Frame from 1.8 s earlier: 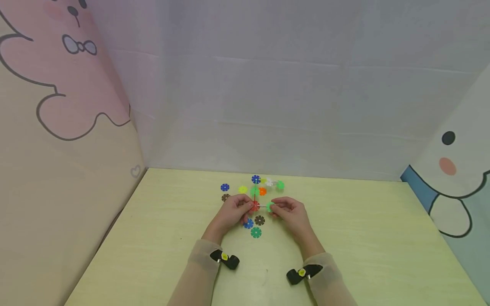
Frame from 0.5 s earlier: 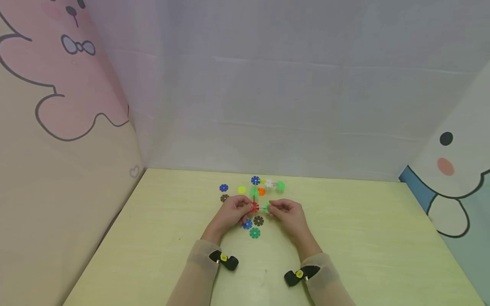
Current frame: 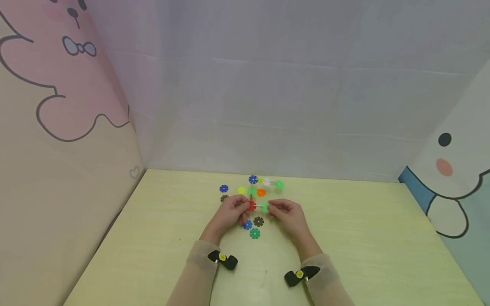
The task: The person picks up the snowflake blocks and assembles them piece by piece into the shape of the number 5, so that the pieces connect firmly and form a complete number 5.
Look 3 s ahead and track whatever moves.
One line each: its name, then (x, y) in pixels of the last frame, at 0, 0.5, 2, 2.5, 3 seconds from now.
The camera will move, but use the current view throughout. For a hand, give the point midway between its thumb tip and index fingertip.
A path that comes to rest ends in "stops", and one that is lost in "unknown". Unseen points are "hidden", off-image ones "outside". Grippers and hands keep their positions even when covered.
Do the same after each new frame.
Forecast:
multicolored snowflake block assembly: (252, 190) (244, 187) (242, 188) (244, 187) (247, 188)
orange snowflake block: (261, 193) (261, 193) (265, 199) (267, 205) (271, 208)
left hand: (250, 207) (241, 202) (240, 202) (242, 202) (245, 205)

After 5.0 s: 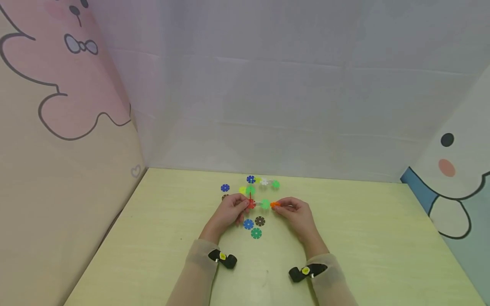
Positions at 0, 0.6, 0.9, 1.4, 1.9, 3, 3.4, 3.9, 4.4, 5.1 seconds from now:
multicolored snowflake block assembly: (251, 190) (252, 190) (252, 190) (251, 190) (248, 189) (249, 199) (249, 202) (248, 198) stops
left hand: (249, 205) (248, 205) (249, 205) (249, 204) (249, 204) (249, 211) (259, 205) (262, 208) stops

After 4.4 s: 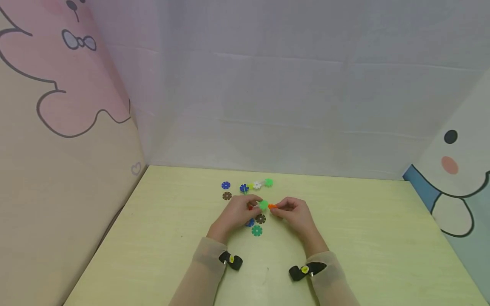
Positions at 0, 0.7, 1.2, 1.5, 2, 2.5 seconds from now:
multicolored snowflake block assembly: (247, 196) (247, 196) (251, 194) (261, 196) (274, 190) (277, 188)
white snowflake block: (258, 205) (258, 207) (258, 206) (262, 204) (268, 201) (270, 197)
light green snowflake block: (263, 206) (265, 207) (264, 208) (266, 211) (272, 205) (274, 202)
left hand: (261, 206) (263, 208) (264, 207) (266, 210) (260, 203) (261, 216)

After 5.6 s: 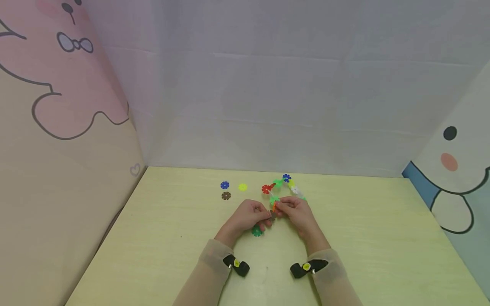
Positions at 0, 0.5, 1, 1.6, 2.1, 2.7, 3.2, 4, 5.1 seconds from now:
left hand: (269, 217) (269, 216) (268, 214) (270, 218) (270, 220) (271, 219) (271, 216) (261, 214) (259, 226)
right hand: (275, 203) (275, 203) (275, 204) (275, 204) (272, 202) (273, 203) (273, 209) (277, 215) (278, 213)

